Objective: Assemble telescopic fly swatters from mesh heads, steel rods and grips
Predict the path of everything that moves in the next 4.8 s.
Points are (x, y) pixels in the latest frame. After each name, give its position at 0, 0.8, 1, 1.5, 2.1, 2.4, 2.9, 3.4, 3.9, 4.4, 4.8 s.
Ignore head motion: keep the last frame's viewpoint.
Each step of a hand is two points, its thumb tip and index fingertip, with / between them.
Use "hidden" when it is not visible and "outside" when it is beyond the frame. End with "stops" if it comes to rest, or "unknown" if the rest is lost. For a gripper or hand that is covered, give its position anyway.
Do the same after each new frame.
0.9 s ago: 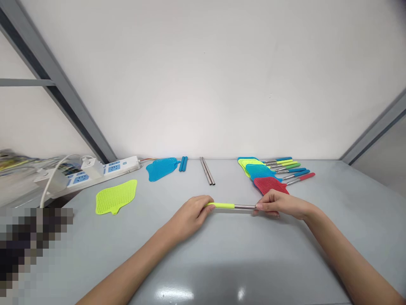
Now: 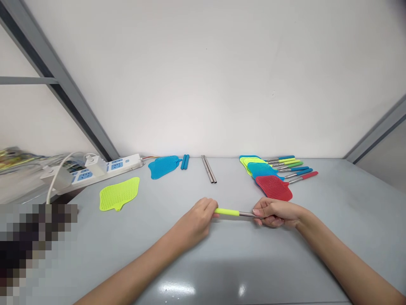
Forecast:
lime green grip: (225, 212) (221, 215) (221, 222) (223, 220) (223, 219) (221, 215) (219, 209) (220, 212) (220, 216) (226, 219) (226, 216)
steel telescopic rod: (252, 215) (246, 214) (245, 217) (244, 215) (245, 215) (243, 213) (243, 208) (241, 209) (243, 213) stops
left hand: (214, 213)/(217, 219) (224, 220)/(216, 224) (228, 225)/(219, 229) (230, 224)/(221, 227) (231, 223)/(221, 226) (227, 218)/(220, 222) (219, 208)/(207, 218) (220, 208)/(210, 225) (222, 216)/(211, 228) (224, 223)/(216, 229) (225, 220)/(216, 226)
right hand: (254, 214)/(262, 225) (250, 215)/(251, 224) (249, 217)/(252, 226) (245, 213)/(246, 223) (245, 212)/(247, 225) (244, 210)/(244, 221) (245, 206)/(243, 216) (244, 207)/(242, 217) (244, 212)/(245, 224) (245, 216)/(250, 230) (246, 213)/(246, 226)

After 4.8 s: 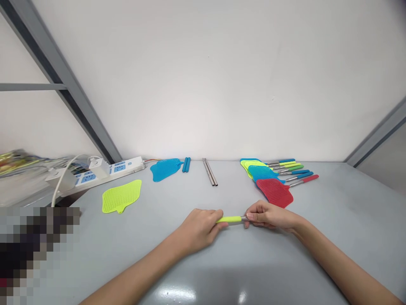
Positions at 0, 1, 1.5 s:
lime green grip: (226, 219) (221, 213) (225, 214)
left hand: (226, 223)/(217, 229) (217, 212)/(209, 224) (218, 217)/(213, 224)
right hand: (246, 216)/(246, 230) (244, 212)/(243, 220) (244, 215)/(245, 226)

